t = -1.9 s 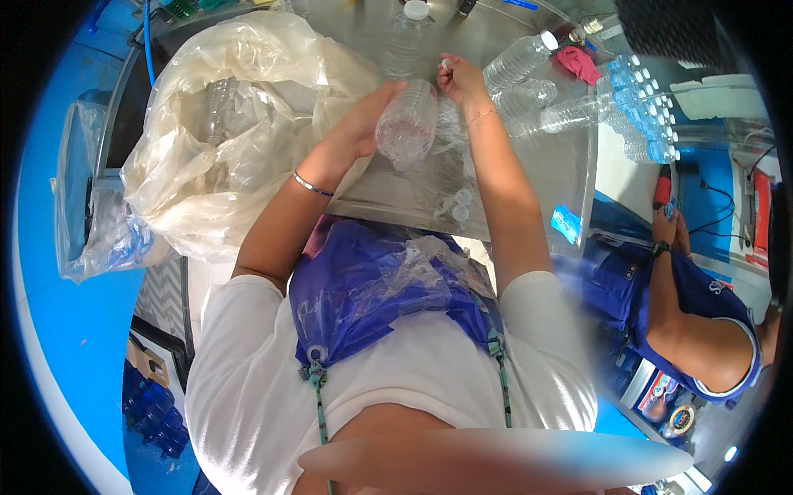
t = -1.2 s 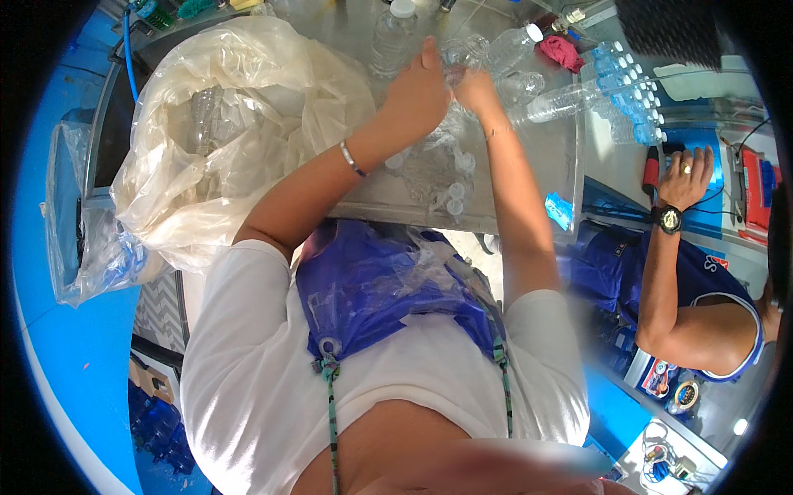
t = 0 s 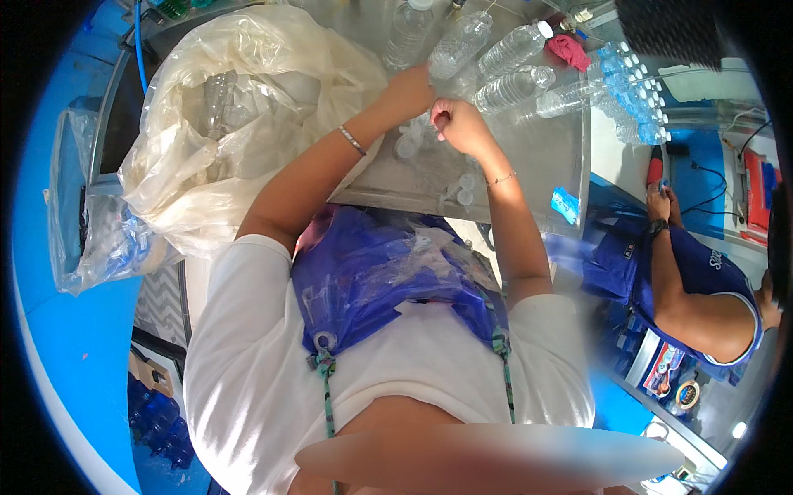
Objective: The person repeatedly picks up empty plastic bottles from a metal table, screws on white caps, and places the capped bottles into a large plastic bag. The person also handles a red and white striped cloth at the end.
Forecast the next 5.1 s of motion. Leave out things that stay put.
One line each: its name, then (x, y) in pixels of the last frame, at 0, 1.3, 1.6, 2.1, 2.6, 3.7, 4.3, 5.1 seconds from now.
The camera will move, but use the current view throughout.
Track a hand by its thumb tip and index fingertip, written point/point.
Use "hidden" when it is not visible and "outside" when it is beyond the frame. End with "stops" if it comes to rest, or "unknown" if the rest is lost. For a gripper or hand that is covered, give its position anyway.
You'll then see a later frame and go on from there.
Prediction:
small clear plastic bag of caps: (439, 158) (448, 151) (443, 151) (460, 168) stops
clear plastic bottle: (458, 46) (468, 36) (467, 36) (440, 128) (439, 113) (458, 44) stops
clear plastic bottle: (512, 89) (512, 89) (512, 89) (512, 89) (512, 89) (527, 84) (459, 105) (562, 141)
white bottle cap: (442, 118) hidden hidden (447, 59) hidden (546, 79) (532, 79) (585, 142)
left hand: (434, 91)/(425, 62) (471, 58)/(443, 26) (469, 59)/(442, 29) (436, 88)/(436, 100) (423, 66)/(440, 89) (505, 114)/(486, 60) (465, 146)/(489, 142) (524, 162)/(522, 91)
right hand: (433, 121)/(428, 120) (474, 172)/(473, 164) (485, 162)/(480, 154) (450, 54)/(445, 48) (461, 63)/(456, 51) (536, 80)/(547, 64) (540, 80)/(524, 59) (573, 128)/(582, 133)

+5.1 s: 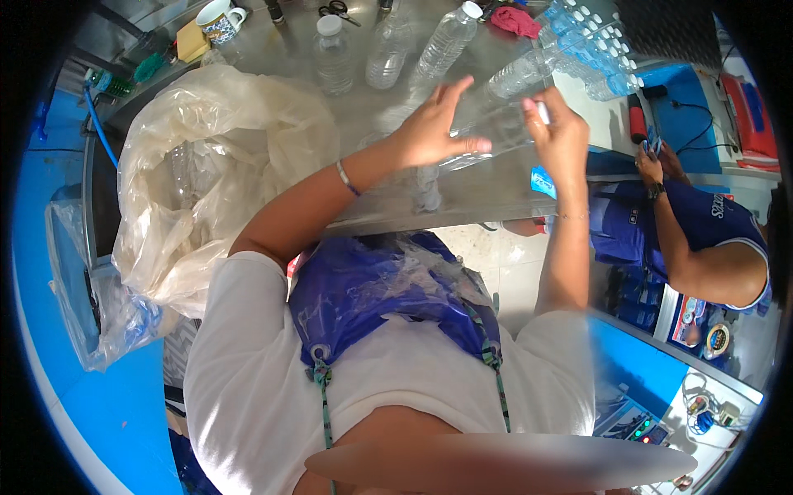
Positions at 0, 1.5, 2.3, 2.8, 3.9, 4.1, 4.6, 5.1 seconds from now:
clear plastic bottle with white cap: (332, 58) (332, 58) (332, 58) (332, 58) (403, 115) (408, 160) (441, 160) (505, 127)
clear plastic bottle with white cap: (447, 43) (387, 153) (436, 131) (557, 105) hidden hidden hidden hidden
left hand: (483, 151)/(463, 77) (377, 170)/(423, 135) (432, 164)/(420, 106) (348, 65)/(291, 42) (420, 139)/(415, 106) (406, 162)/(445, 147) (454, 191)/(459, 154) (459, 153)/(460, 111)
right hand: (524, 102)/(536, 104) (467, 53)/(437, 44) (472, 67)/(472, 86) (580, 85)/(595, 92) (450, 41)/(437, 33) (499, 63)/(480, 57) (508, 68)/(497, 81) (548, 106)/(555, 104)

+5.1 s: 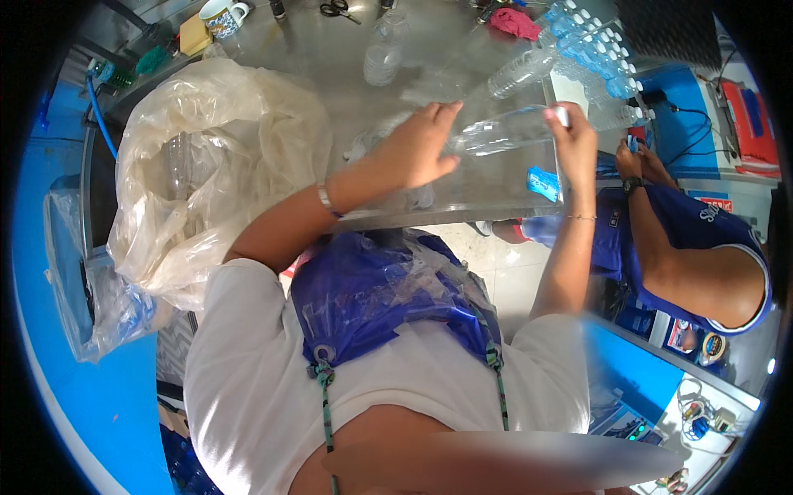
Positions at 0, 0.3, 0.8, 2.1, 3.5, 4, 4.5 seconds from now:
clear plastic bottle: (385, 48) (385, 48) (385, 48) (464, 54) (452, 51) stops
clear plastic bottle with white cap: (502, 131) (570, 138) hidden hidden hidden hidden hidden
clear plastic bottle: (520, 73) (520, 73) (520, 73) hidden (533, 58) (533, 88) (520, 82)
left hand: (454, 156)/(457, 113) (250, 126)/(255, 129) (185, 169)/(175, 153) (407, 120)/(422, 71) (383, 134)/(393, 104) (387, 134)/(397, 107) (380, 129)/(388, 101)
right hand: (546, 111)/(553, 109) (591, 119)/(603, 116) (555, 87)/(583, 81) (447, 62)/(483, 59) (529, 54)/(562, 49) (528, 73)/(500, 82) (528, 67)/(549, 70)

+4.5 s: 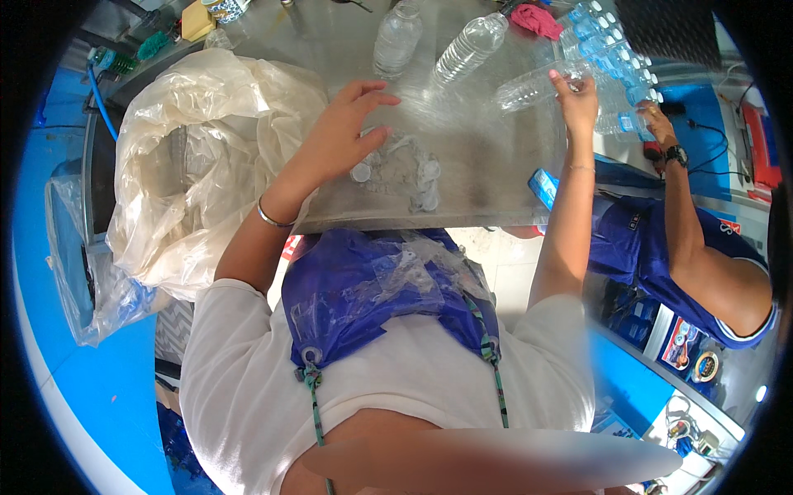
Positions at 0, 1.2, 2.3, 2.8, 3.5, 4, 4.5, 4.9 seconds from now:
small clear plastic bag of caps: (400, 173) (388, 161) (356, 173) stops
clear plastic bottle: (468, 48) (468, 48) (468, 48) (468, 48) (468, 48) (442, 58) (414, 28) (414, 26)
clear plastic bottle: (396, 40) (396, 40) (334, 46) (369, 39) (377, 45) stops
white bottle cap: hidden hidden (392, 55) (415, 69) (496, 24) (497, 10) outside outside
left hand: (385, 131)/(396, 101) (383, 146)/(387, 122) (366, 69)/(328, 35) (393, 68)/(365, 28) (397, 113)/(386, 67) (439, 96)/(414, 45) (430, 60)/(392, 27) (431, 59)/(401, 32)
right hand: (548, 69)/(570, 74) (371, 173)/(385, 146) (392, 53)/(382, 47) (414, 63)/(408, 55) (489, 27)/(495, 9) (507, 10)/outside outside outside

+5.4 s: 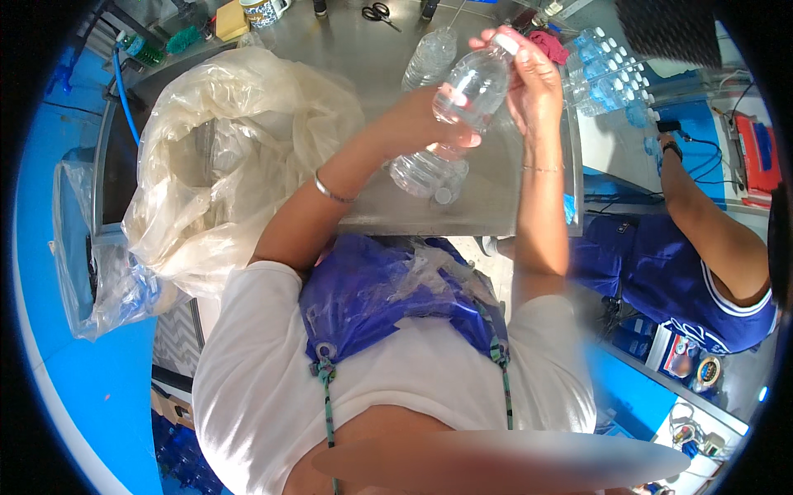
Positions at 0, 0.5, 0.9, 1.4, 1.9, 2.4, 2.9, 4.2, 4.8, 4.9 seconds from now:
clear plastic bottle: (458, 114) (482, 136) (475, 131) (476, 174) (481, 194) (467, 160) (533, 163) hidden hidden hidden
clear plastic bottle: (429, 59) (429, 59) (429, 59) (429, 59) (429, 59) (429, 59) (429, 59) (433, 65) (346, 47) (346, 47)
clear plastic bottle: hidden hidden hidden hidden hidden hidden hidden (204, 138) (301, 149) (334, 122)
white bottle cap: (504, 45) (537, 74) (525, 76) (560, 115) (570, 140) (521, 133) (584, 153) hidden hidden hidden
left hand: (480, 138)/(469, 110) (494, 174)/(483, 122) (490, 170)/(473, 119) (484, 208)/(497, 164) (472, 209)/(509, 210) (465, 185)/(463, 139) (499, 175)/(501, 138) (201, 150)/(189, 154) (308, 116)/(295, 130) (335, 92)/(331, 116)
right hand: (519, 50)/(498, 28) (565, 83)/(532, 60) (543, 78)/(526, 61) (568, 103)/(526, 94) (595, 148)/(554, 118) (524, 103)/(512, 122) (581, 136)/(588, 143) (429, 70)/(459, 65) (353, 132)/(354, 76) (365, 134)/(368, 81)

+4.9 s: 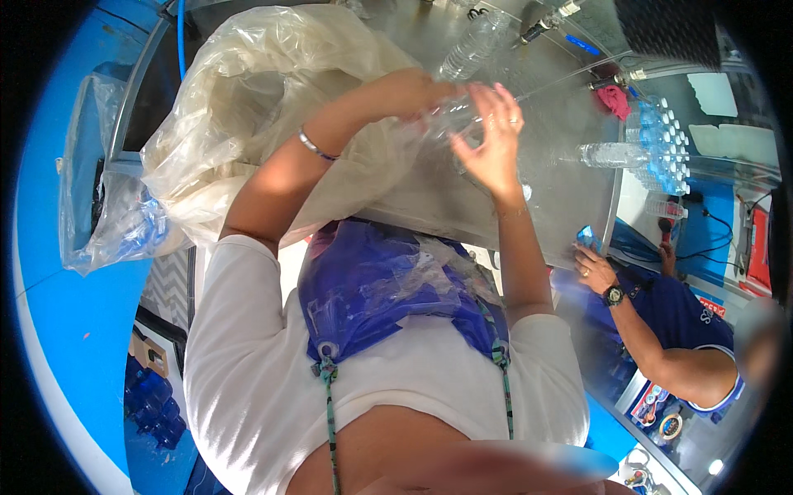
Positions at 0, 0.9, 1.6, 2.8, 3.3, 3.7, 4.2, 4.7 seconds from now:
large translucent plastic bag: (283, 124) (283, 124) (288, 119) (292, 113) (287, 119) (272, 110) (256, 134) (281, 132)
small clear plastic bag of caps: (490, 174) (490, 174) (490, 174) (490, 174) (495, 177) (495, 185) (491, 194) (498, 188)
clear plastic bottle: (444, 120) (540, 84) (540, 120) (536, 91) stops
left hand: (457, 93)/(439, 111) (329, 109)/(328, 99) (267, 58)/(265, 44) (279, 76)/(277, 74) (283, 90)/(271, 79) (243, 85)/(238, 80) (212, 113)/(202, 93) (257, 163)/(262, 77)
right hand: (457, 137)/(482, 91) (549, 77)/(570, 64) (544, 99)/(518, 101) (535, 139)/(549, 130) (513, 220)/(517, 212) (506, 236)/(503, 224) (503, 234)/(501, 222) (521, 209)/(523, 203)

